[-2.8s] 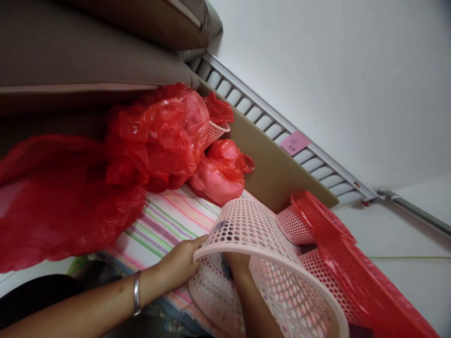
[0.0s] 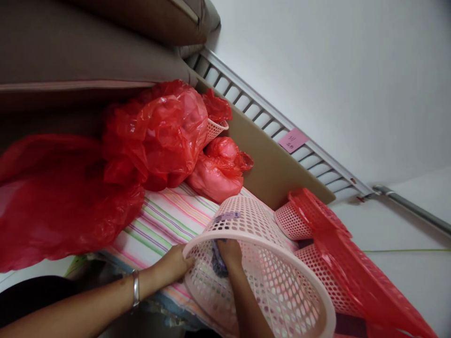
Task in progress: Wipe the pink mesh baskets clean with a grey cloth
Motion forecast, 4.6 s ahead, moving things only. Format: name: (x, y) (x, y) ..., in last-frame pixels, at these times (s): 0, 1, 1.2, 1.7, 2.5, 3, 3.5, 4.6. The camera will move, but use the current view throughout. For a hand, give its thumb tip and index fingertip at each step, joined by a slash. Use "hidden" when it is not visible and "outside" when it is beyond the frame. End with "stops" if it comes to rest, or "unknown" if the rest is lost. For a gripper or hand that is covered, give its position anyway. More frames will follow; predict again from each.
large pink mesh basket: (254, 266) (259, 266) (259, 268) (260, 274) (262, 272) (261, 264) (258, 265) (262, 269)
grey cloth: (219, 260) (217, 265) (217, 266) (216, 267) (208, 266) (224, 248) (219, 254) (223, 262)
left hand: (193, 260)/(199, 259) (196, 257)/(205, 257) (196, 256)/(205, 258) (200, 250)/(206, 250) (199, 253)/(201, 257) (198, 243)/(201, 246) (199, 257)/(201, 264) (198, 261)/(205, 266)

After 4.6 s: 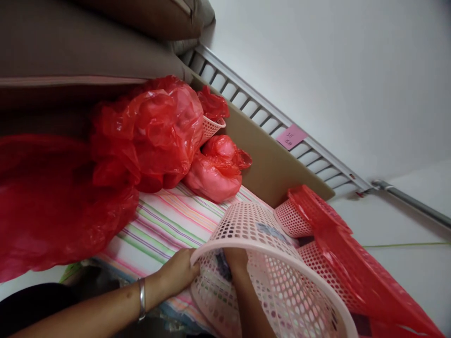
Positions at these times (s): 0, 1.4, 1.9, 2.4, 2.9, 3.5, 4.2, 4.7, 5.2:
large pink mesh basket: (264, 272) (259, 280) (262, 279) (261, 273) (265, 284) (258, 269) (261, 277) (257, 267) (256, 277)
grey cloth: (223, 265) (213, 270) (217, 284) (228, 262) (204, 293) (222, 261) (202, 287) (221, 263) (209, 282)
left hand: (196, 266)/(204, 270) (199, 263)/(200, 267) (196, 265)/(199, 270) (199, 260)/(198, 270) (199, 259)/(201, 266) (200, 255)/(198, 253) (195, 272)/(200, 275) (190, 263)/(195, 264) (189, 263)/(195, 266)
right hand: (223, 242)/(226, 240) (216, 272)/(217, 257) (224, 265)/(224, 253) (231, 237)/(234, 235) (208, 305)/(211, 280) (229, 232)/(232, 232) (206, 299)/(209, 276) (216, 242)/(219, 242) (216, 258)/(215, 252)

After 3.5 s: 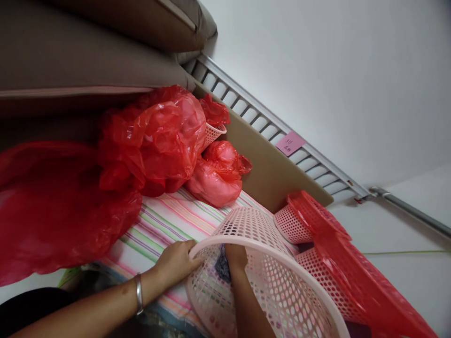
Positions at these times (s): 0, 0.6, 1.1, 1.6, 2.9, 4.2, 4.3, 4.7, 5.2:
large pink mesh basket: (259, 274) (262, 282) (258, 272) (257, 282) (263, 281) (261, 289) stops
grey cloth: (223, 266) (203, 292) (222, 268) (210, 287) (224, 276) (223, 278) (223, 278) (217, 278) (216, 285)
left hand: (201, 259)/(199, 257) (196, 276)/(202, 280) (192, 267)/(197, 268) (191, 267)/(197, 270) (195, 277)/(199, 284) (193, 262)/(197, 267) (195, 260)/(197, 266) (194, 259)/(195, 263) (194, 257)/(196, 260)
right hand: (230, 237)/(233, 237) (207, 305)/(209, 282) (217, 247)/(220, 246) (217, 262)/(216, 257) (224, 240)/(228, 239) unknown

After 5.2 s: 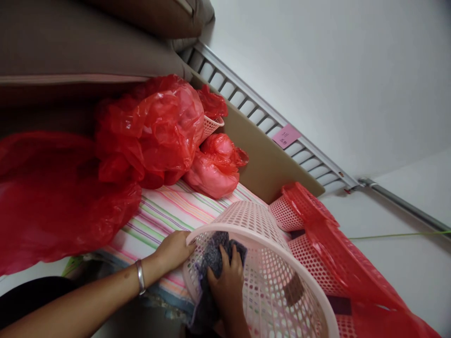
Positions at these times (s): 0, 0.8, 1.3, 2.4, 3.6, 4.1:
grey cloth: (215, 269) (211, 263) (217, 257) (218, 253) (216, 249) (194, 285)
left hand: (194, 245)/(196, 247) (195, 244)/(197, 250) (195, 245)/(198, 251) (197, 246)/(200, 251) (198, 252)/(200, 260) (197, 239)/(196, 248)
right hand: (212, 267)/(221, 249) (219, 241)/(222, 233) (223, 230)/(223, 227) (226, 228)/(225, 225) (222, 227)/(223, 225) (203, 258)/(208, 248)

